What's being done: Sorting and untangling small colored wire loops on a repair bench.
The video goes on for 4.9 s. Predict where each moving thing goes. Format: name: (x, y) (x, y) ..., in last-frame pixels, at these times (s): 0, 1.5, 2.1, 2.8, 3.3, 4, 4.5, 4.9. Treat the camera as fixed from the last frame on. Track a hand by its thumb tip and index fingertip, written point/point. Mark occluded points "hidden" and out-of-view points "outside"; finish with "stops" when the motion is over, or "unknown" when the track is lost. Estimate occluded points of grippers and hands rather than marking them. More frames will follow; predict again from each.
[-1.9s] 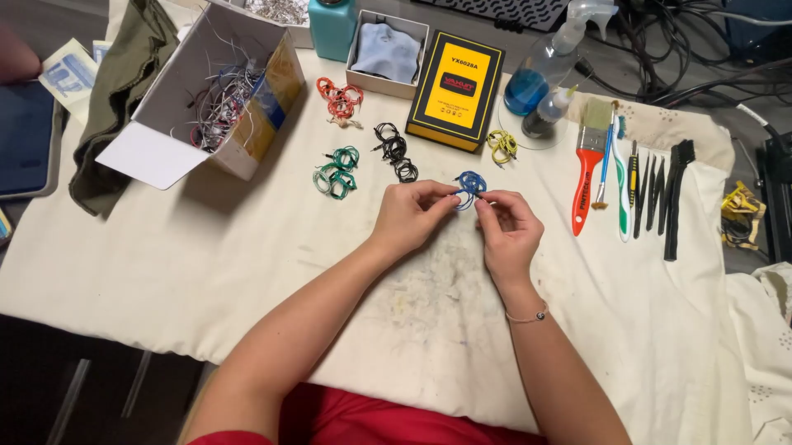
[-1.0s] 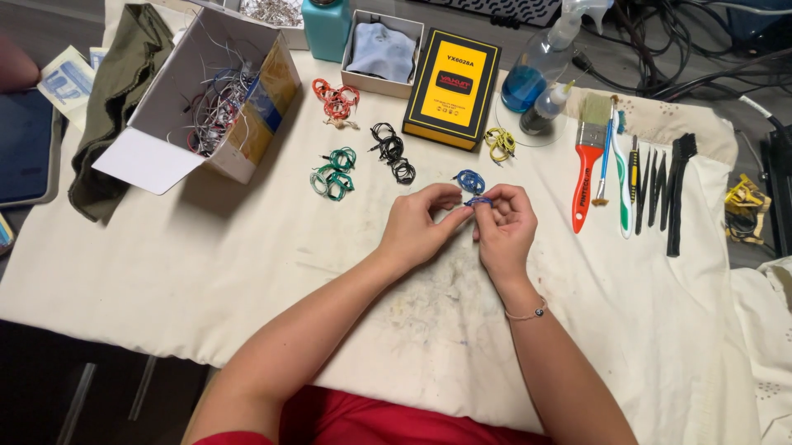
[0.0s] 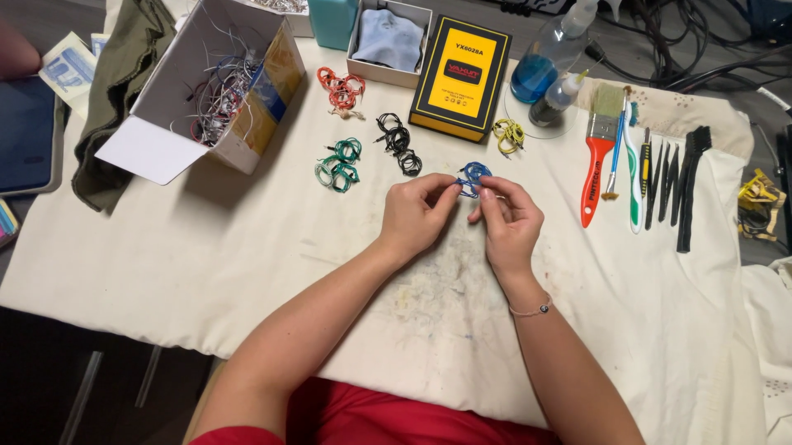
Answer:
blue wire loop: (468, 188) (449, 178) (451, 183) (450, 182) (448, 187) (460, 203) (452, 183) (460, 189)
left hand: (454, 188)/(459, 185) (440, 164)/(444, 162) (446, 173)/(443, 167) (441, 167)/(447, 161) (447, 176)/(449, 173) (457, 196)/(459, 196) (453, 192)/(454, 174) (455, 199)/(460, 189)
right hand: (485, 190)/(485, 181) (492, 192)/(501, 179) (461, 197)/(464, 191) (466, 197)/(463, 195) (462, 200)/(461, 187) (491, 186)/(487, 189) (492, 190)/(498, 181) (500, 185)/(506, 178)

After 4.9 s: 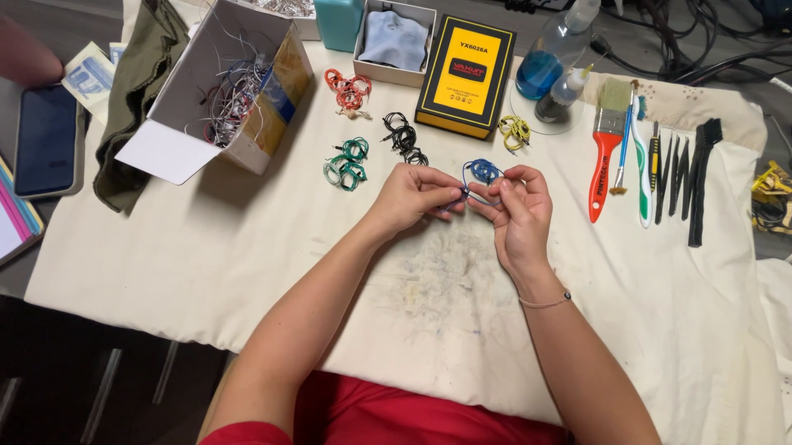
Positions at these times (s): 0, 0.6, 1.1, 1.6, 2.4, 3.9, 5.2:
blue wire loop: (465, 185) (455, 169) (456, 180) (476, 201) (465, 190) (443, 188) hidden
left hand: (460, 196)/(465, 186) (429, 166)/(436, 153) (451, 174)/(452, 164) (466, 199)/(468, 207) (451, 172)/(449, 166) (463, 183)/(477, 174) (202, 78)/(201, 49)
right hand: (505, 181)/(511, 174) (524, 184)/(525, 179) (472, 190)/(484, 168) (483, 193)/(481, 196) (494, 204)/(490, 217) (455, 203)/(454, 202) (465, 209)/(451, 193)

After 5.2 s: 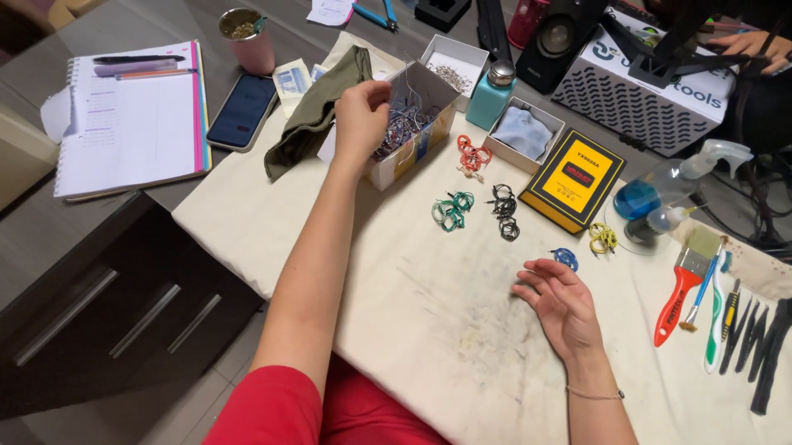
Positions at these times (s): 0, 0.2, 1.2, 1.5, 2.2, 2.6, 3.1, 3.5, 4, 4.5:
left hand: (383, 106)/(392, 87) (381, 114)/(398, 87) (522, 244)/(526, 243) (538, 255)/(545, 246) (560, 262)/(566, 265) (560, 264)/(561, 255) (563, 267)/(564, 259) (557, 259)/(558, 255) (565, 269)/(569, 263) (553, 250)/(556, 245)
right hand: (549, 281)/(539, 264) (547, 287)/(540, 266) (571, 268)/(569, 263) (583, 268)/(594, 256) (566, 270)/(570, 260) (586, 269)/(594, 263) (577, 267)/(577, 257) (568, 267)/(564, 263) (569, 266)/(571, 270) (572, 271)/(570, 276)

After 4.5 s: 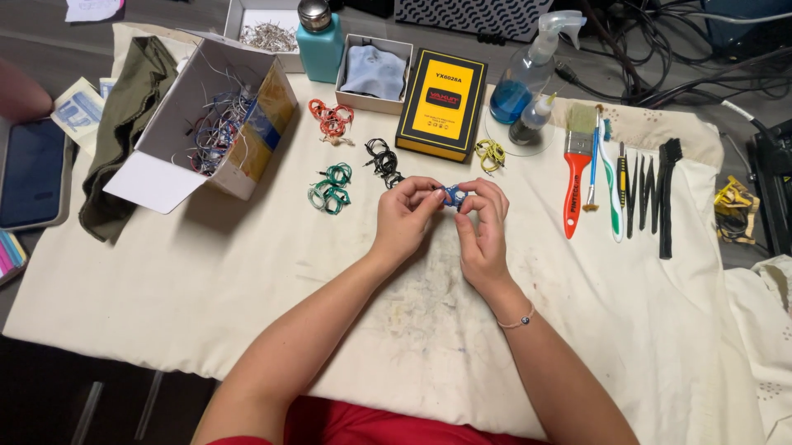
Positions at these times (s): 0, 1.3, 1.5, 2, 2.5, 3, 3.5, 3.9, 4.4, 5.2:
blue wire loop: (453, 195) (458, 204) (453, 205) (450, 204) (439, 193) (448, 210) (469, 202) (465, 203) (473, 211) (444, 200)
left hand: (441, 192)/(443, 185) (459, 215)/(456, 206) (452, 213)/(447, 210) (453, 211)/(449, 217) (435, 184)/(441, 188) (443, 215)/(447, 204) (458, 215)/(459, 209) (456, 208)/(454, 204) (440, 202)/(422, 210) (440, 196)/(424, 200)
right hand: (460, 210)/(462, 215) (465, 202)/(467, 196) (459, 205)/(460, 198) (460, 205)/(461, 198) (443, 213)/(442, 211) (454, 208)/(456, 205) (476, 201)/(481, 194) (468, 203)/(470, 199) (503, 196)/(488, 217) (450, 216)/(457, 195)

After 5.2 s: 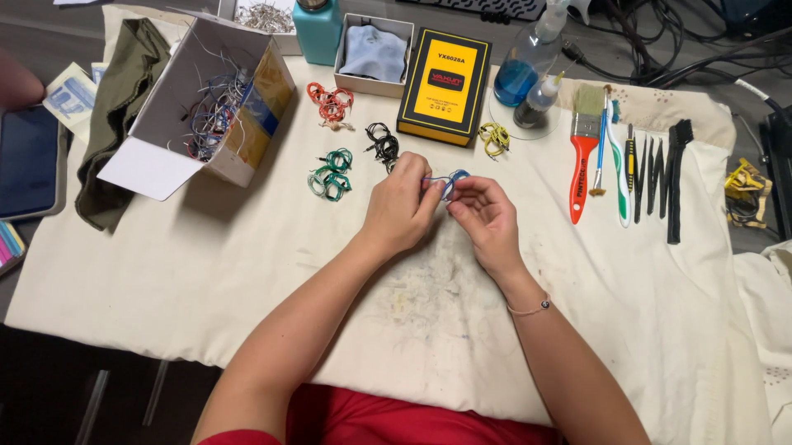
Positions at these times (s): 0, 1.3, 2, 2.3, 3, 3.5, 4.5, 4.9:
blue wire loop: (445, 187) (405, 173) (474, 199) (457, 211) (207, 101) hidden hidden hidden
left hand: (442, 181)/(425, 186) (342, 128)/(380, 140) (471, 215)/(472, 183) (450, 198)/(456, 191) (188, 113)/(190, 84) (388, 160)/(388, 142) (449, 190)/(453, 180) (443, 187)/(454, 172)
right hand: (452, 203)/(459, 181) (463, 203)/(470, 198) (495, 183)/(494, 180) (478, 192)/(479, 186) (488, 182)/(484, 182) (461, 194)/(461, 185) (467, 195)/(467, 177) (476, 191)/(474, 189)

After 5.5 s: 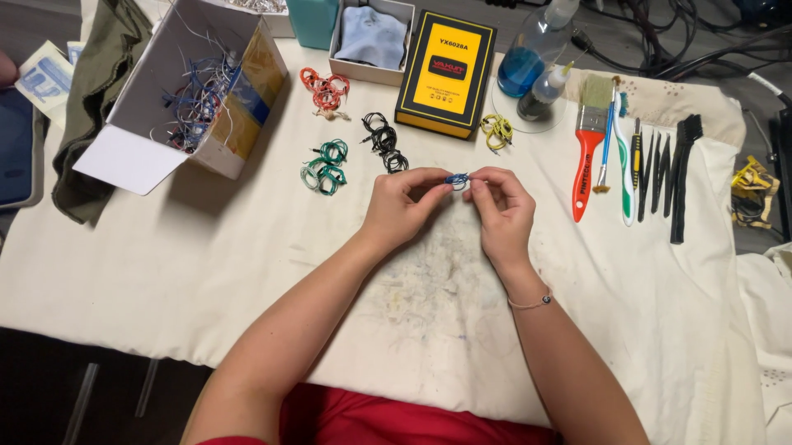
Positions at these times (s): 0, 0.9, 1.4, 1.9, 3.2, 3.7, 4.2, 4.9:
left hand: (451, 186)/(453, 174) (452, 190)/(458, 179) (447, 179)/(457, 181) (448, 183)/(453, 194) (444, 179)/(459, 171) (454, 188)/(462, 180) (453, 184)/(454, 191) (449, 182)/(457, 194)
right hand: (476, 180)/(471, 178) (469, 186)/(469, 178) (462, 190)/(463, 182) (465, 189)/(464, 181) (454, 194)/(457, 188) (471, 185)/(467, 183) (470, 181)/(465, 178) (471, 187)/(467, 189)

